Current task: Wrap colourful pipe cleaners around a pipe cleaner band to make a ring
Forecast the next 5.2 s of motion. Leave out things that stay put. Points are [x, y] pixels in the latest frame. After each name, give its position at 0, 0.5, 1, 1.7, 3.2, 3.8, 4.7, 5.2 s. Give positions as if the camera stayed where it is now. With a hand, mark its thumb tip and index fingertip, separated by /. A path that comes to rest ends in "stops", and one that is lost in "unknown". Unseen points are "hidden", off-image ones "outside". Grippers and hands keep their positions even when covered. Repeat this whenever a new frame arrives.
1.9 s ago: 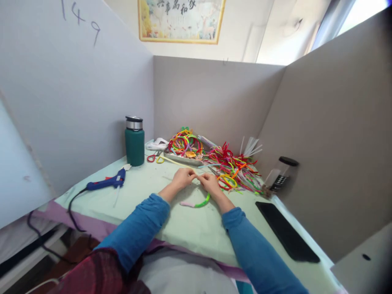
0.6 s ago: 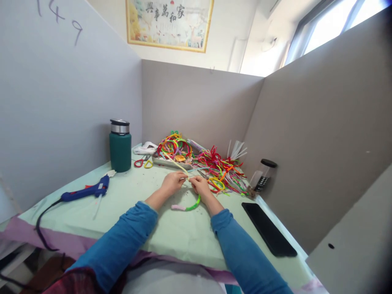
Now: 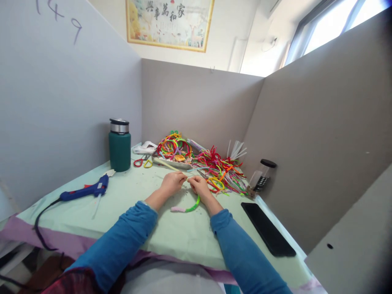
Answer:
pale yellow pipe cleaner: [171, 167] [169, 173] [168, 173] [161, 181] [158, 184] [179, 192] [180, 166] [170, 165]
left hand: [185, 179]/[188, 179] [186, 180]/[187, 180] [187, 180]/[187, 181] [187, 179]/[186, 184] [182, 184]/[185, 185] [182, 184]/[185, 183] [185, 180]/[183, 187] [188, 181]/[182, 188]

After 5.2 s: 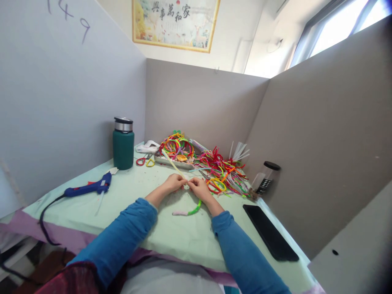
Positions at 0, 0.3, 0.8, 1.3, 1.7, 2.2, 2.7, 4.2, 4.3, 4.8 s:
pale yellow pipe cleaner: [173, 164] [170, 167] [174, 164] [180, 166] [176, 167] [167, 173] [186, 182] [157, 186] [157, 187] [177, 194]
left hand: [190, 181]/[184, 187] [188, 181]/[183, 184] [186, 178]/[184, 184] [185, 180]/[187, 179] [185, 180]/[189, 178] [185, 182]/[188, 181] [185, 182]/[187, 182] [188, 184]/[186, 187] [186, 185]/[187, 185] [184, 184]/[186, 183]

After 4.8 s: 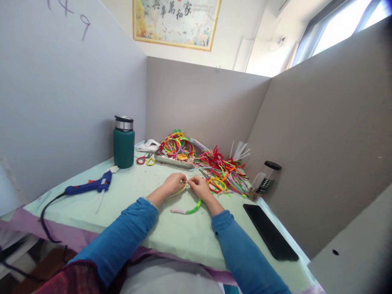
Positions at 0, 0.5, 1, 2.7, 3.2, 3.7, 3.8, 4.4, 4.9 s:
pale yellow pipe cleaner: [178, 193] [178, 191] [173, 166] [172, 164] [170, 162] [176, 161] [177, 161] [183, 160] [178, 159]

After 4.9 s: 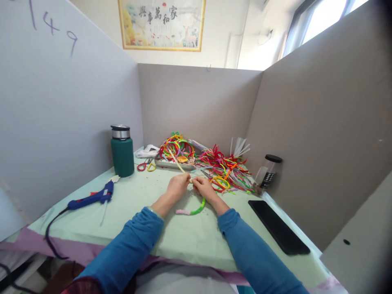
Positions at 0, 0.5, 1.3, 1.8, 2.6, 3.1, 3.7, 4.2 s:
pale yellow pipe cleaner: [178, 163] [178, 163] [182, 167] [180, 169] [189, 182] stops

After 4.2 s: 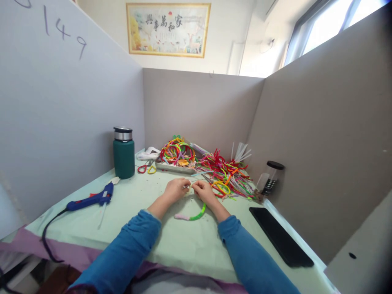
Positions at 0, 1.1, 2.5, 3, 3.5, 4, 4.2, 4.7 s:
pale yellow pipe cleaner: [189, 189] [176, 172] [195, 169] [193, 164] [181, 167] [172, 172] [189, 184] [188, 189]
left hand: [187, 189]/[190, 186] [190, 187]/[189, 191] [191, 178]/[192, 180] [193, 187]/[196, 181] [191, 184]/[193, 182] stops

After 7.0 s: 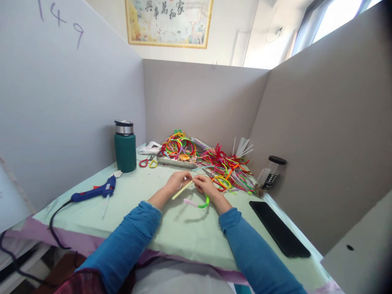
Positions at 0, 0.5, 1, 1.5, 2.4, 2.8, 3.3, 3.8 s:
pale yellow pipe cleaner: [182, 190] [184, 168] [180, 169] [188, 167] [191, 178] [190, 180] [191, 183] [190, 184]

